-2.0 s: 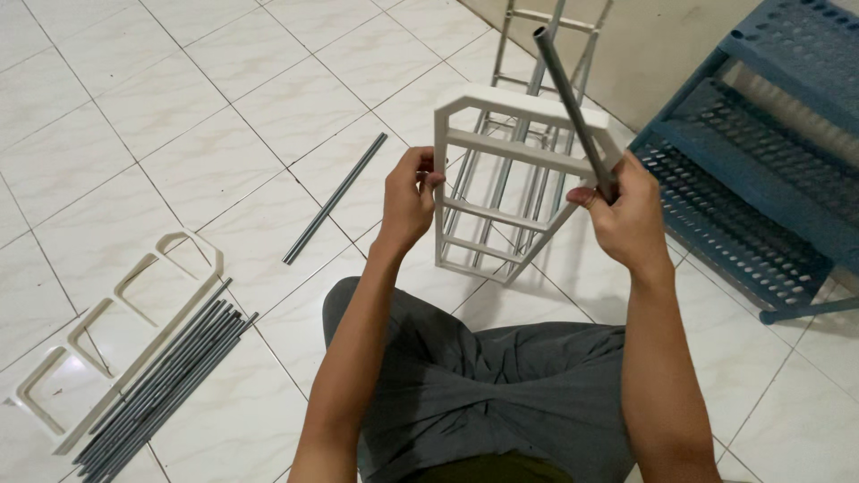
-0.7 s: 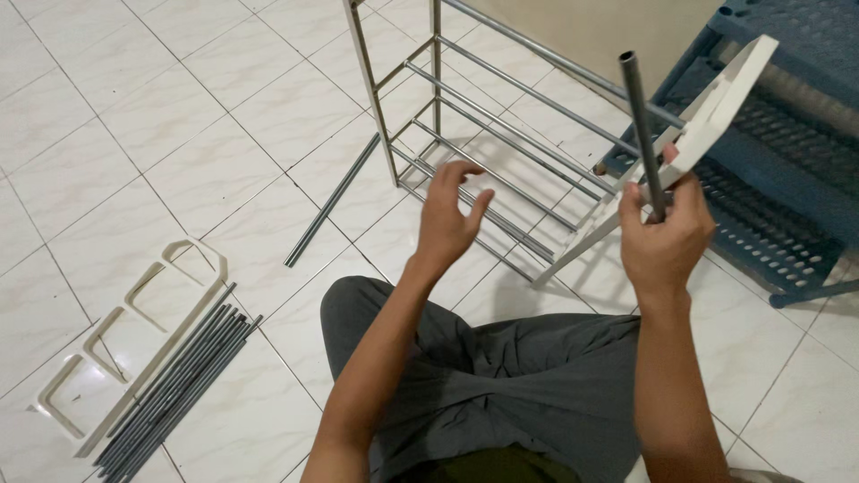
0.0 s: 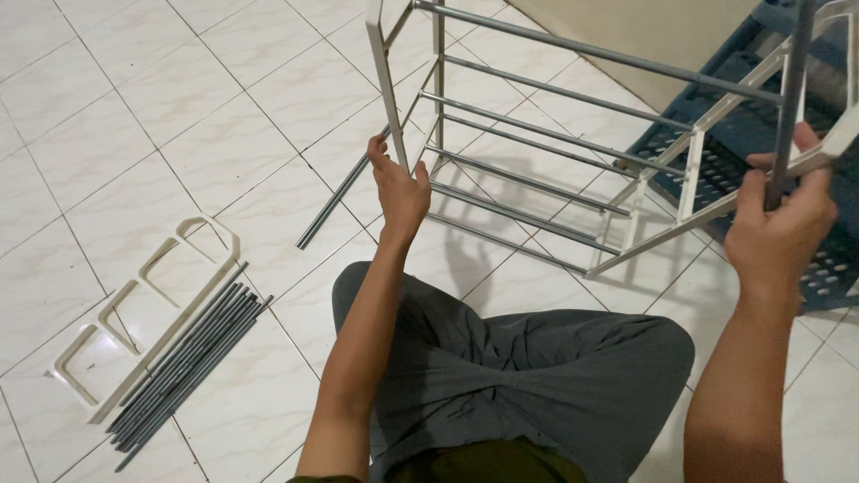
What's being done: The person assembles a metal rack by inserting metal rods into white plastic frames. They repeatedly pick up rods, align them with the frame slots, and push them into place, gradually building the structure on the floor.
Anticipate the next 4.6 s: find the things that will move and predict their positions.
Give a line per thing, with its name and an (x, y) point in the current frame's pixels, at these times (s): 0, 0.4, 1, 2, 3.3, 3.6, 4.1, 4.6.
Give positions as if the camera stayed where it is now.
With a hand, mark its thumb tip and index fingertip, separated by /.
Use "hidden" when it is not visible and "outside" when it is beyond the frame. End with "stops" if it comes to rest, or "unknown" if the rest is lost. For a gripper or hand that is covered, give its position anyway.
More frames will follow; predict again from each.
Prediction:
white-framed rack with metal rods: (570, 141) (568, 151) (549, 156) (549, 150) (552, 111) (552, 111) (571, 106) (572, 105)
gray metal rod: (788, 127) (684, 169) (564, 217) (564, 200) (537, 187) (524, 182) stops
left hand: (421, 163)/(384, 136) (412, 163)/(411, 142) (405, 172)/(404, 143) (415, 168)/(405, 141) (462, 180)/(463, 167) (593, 211)/(601, 200) (666, 225)/(659, 219) (669, 220)/(661, 214)
right hand: (755, 176)/(794, 141) (781, 205)/(792, 214) (510, 205)/(492, 181) (475, 188)/(456, 167) (509, 182)/(503, 167) (709, 217)/(733, 216) (693, 195)/(707, 181) (702, 191)/(711, 180)

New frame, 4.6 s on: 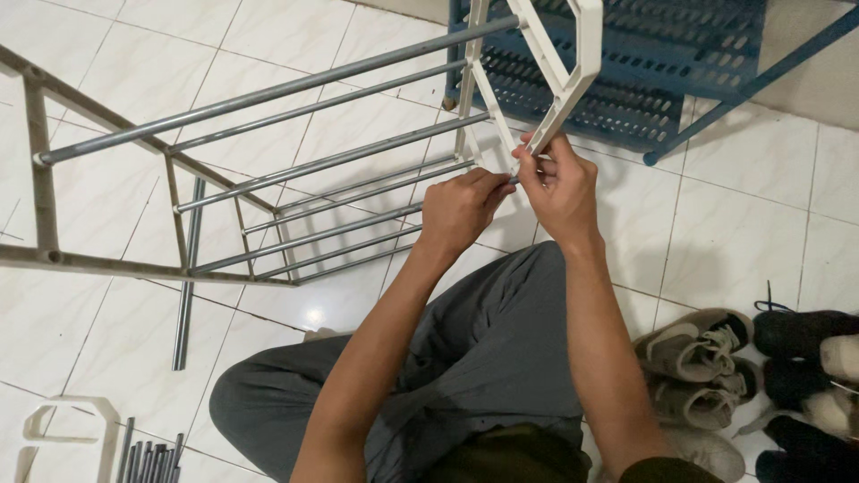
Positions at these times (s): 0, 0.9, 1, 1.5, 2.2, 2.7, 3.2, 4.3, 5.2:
white-framed rack with metal rods: (336, 164) (312, 174) (308, 170) (300, 171) (309, 167) (314, 168) (329, 160) (372, 164) (372, 164)
gray metal rod: (360, 223) (345, 223) (341, 219) (338, 222) (340, 223) (345, 224) (352, 216) (387, 199) (387, 199)
left hand: (512, 189)/(503, 184) (510, 183)/(502, 182) (509, 185)/(502, 184) (504, 183)/(497, 182) (507, 181)/(499, 181) (508, 178)/(497, 182) (499, 178)/(491, 172) (410, 223)/(416, 204) (184, 365)/(173, 360)
right hand: (526, 152)/(529, 137) (521, 147)/(529, 138) (524, 144)/(532, 139) (526, 144)/(530, 136) (531, 144)/(533, 135) (526, 148)/(530, 140) (528, 155)/(532, 142) (437, 249)/(440, 225) (225, 330)/(201, 324)

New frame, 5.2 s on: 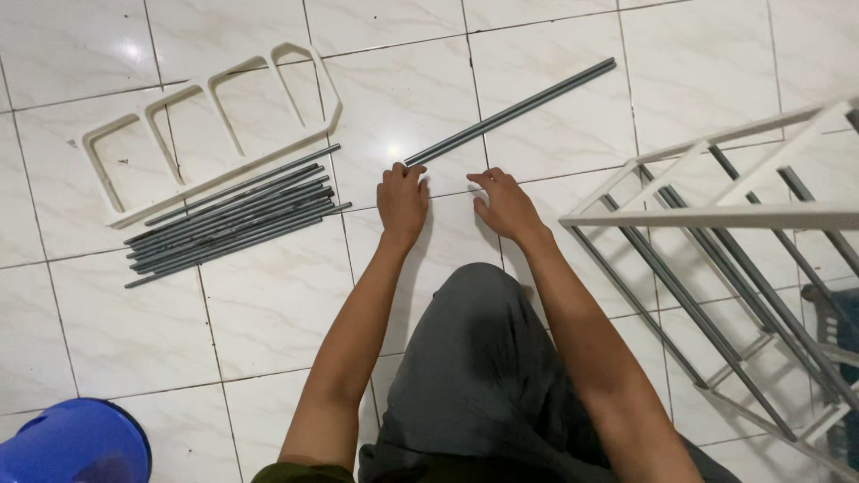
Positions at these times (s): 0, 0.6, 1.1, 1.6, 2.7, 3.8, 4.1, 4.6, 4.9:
white-framed rack with metal rods: (745, 275) (745, 275) (745, 275) (745, 275) (745, 275) (837, 257) (836, 261) (841, 263) (845, 266)
gray metal rod: (511, 115) (514, 114) (510, 127) (446, 179) outside outside outside outside outside
left hand: (424, 183)/(422, 171) (428, 178)/(417, 158) (413, 183)/(414, 180) (314, 189)/(289, 176) (831, 195)/(847, 136) (791, 123)/(837, 61) (804, 127)/(839, 64) (794, 140)/(846, 78) (808, 136)/(845, 71)
right hand: (478, 202)/(471, 176) (471, 193)/(465, 160) (477, 192)/(468, 161) (446, 181)/(437, 178) outside outside outside outside outside

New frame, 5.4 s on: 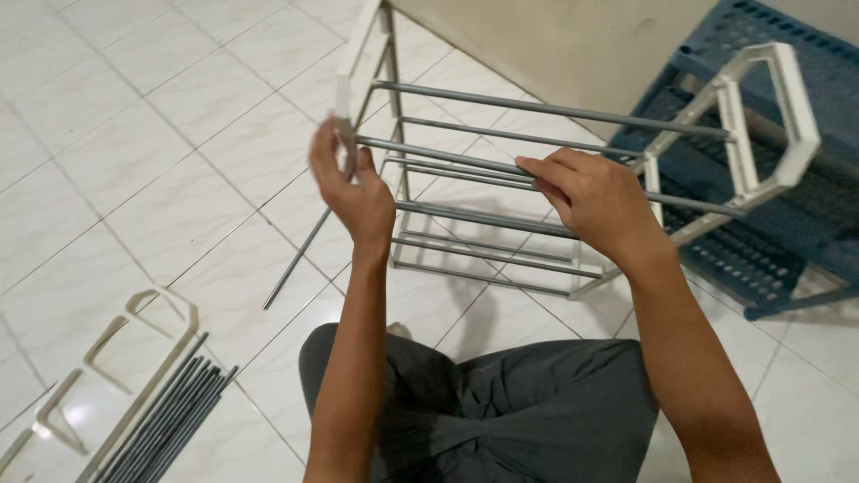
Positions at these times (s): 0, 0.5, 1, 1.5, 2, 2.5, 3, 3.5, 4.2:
white-framed rack with metal rods: (537, 181) (498, 179) (499, 176) (499, 186) (495, 187) (496, 187) (498, 188) (531, 194) (531, 194)
gray metal rod: (550, 177) (512, 168) (512, 160) (515, 165) (505, 171) (502, 173) (500, 172) (560, 166) (560, 166)
gray metal rod: (310, 237) (310, 237) (310, 237) (310, 237) (310, 237) (310, 237) (310, 237) (310, 237) (309, 213)
left hand: (362, 150)/(337, 119) (714, 210)/(724, 184) (716, 199)/(721, 190) (718, 214)/(721, 208) (710, 207)/(712, 202) (712, 204)/(705, 207) (723, 202)/(721, 198) (512, 267)/(519, 253) (271, 295)/(265, 287)
right hand: (535, 185)/(521, 165) (775, 149)/(785, 128) (766, 159)/(754, 172) (770, 178)/(760, 189) (771, 179)/(759, 192) (765, 175)/(749, 190) (762, 165)/(756, 184) (559, 298)/(567, 284) (327, 285)/(312, 263)

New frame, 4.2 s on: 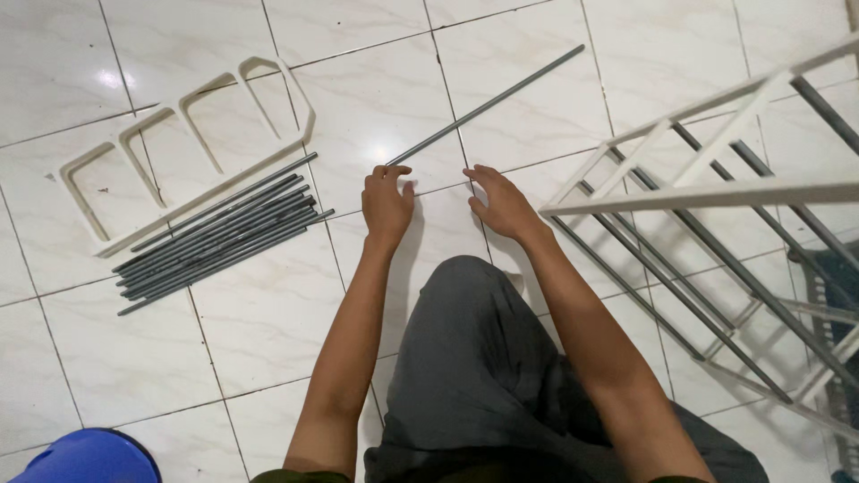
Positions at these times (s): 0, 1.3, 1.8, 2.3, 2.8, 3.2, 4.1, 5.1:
white-framed rack with metal rods: (745, 241) (745, 241) (810, 257) (783, 251) (797, 211) (840, 223) (769, 194) (808, 211)
gray metal rod: (483, 107) (540, 119) (817, 203) (806, 223) (792, 219) (822, 241) outside outside
left hand: (410, 183)/(408, 170) (443, 206)/(443, 192) (717, 155)/(739, 82) (656, 175)/(659, 119) (716, 242)/(722, 191) (719, 266)/(697, 202) (805, 325)/(839, 296) outside
right hand: (471, 203)/(466, 170) (536, 160)/(523, 149) outside/(837, 262) outside/(847, 295) (768, 308)/(847, 267) (845, 314)/outside outside outside

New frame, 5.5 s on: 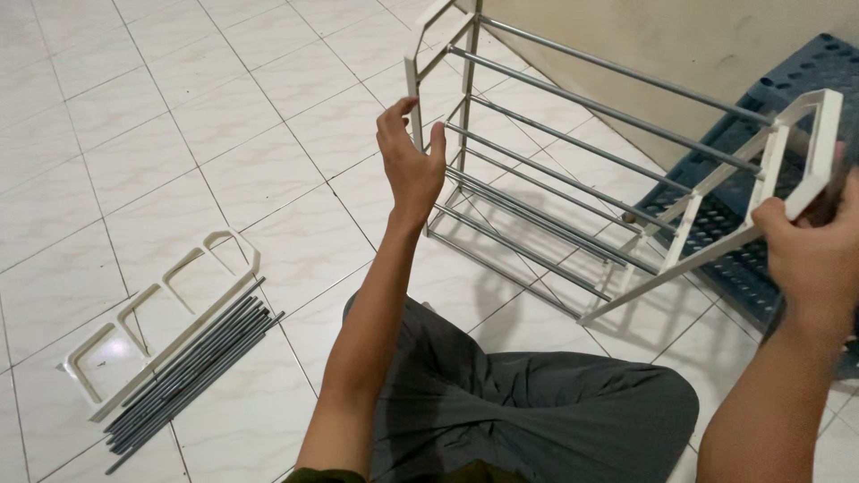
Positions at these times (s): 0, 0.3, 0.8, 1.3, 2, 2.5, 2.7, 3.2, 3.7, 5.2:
white-framed rack with metal rods: (570, 181) (573, 174) (568, 171) (555, 162) (557, 158) (561, 162) (561, 160) (585, 132) (585, 132) (576, 139)
gray metal rod: (825, 201) (803, 173) (563, 199) (551, 187) (559, 179) (575, 159) (576, 159) (586, 150) (565, 141) (550, 146)
left hand: (440, 125)/(414, 97) (433, 98)/(399, 63) (419, 103)/(417, 83) (416, 104)/(409, 80) (418, 106)/(409, 81) (421, 106)/(411, 81) (420, 107)/(410, 83) (456, 113)/(476, 90) (719, 218)/(723, 196) (735, 209)/(737, 198)
right hand: (774, 209)/(793, 191) (777, 197)/(781, 181) (513, 162)/(496, 126) (505, 164)/(485, 133) (511, 162)/(484, 126) (505, 137)/(475, 111) (499, 139)/(474, 111) (575, 159)/(563, 135) (805, 172)/outside (783, 188)/(791, 168)

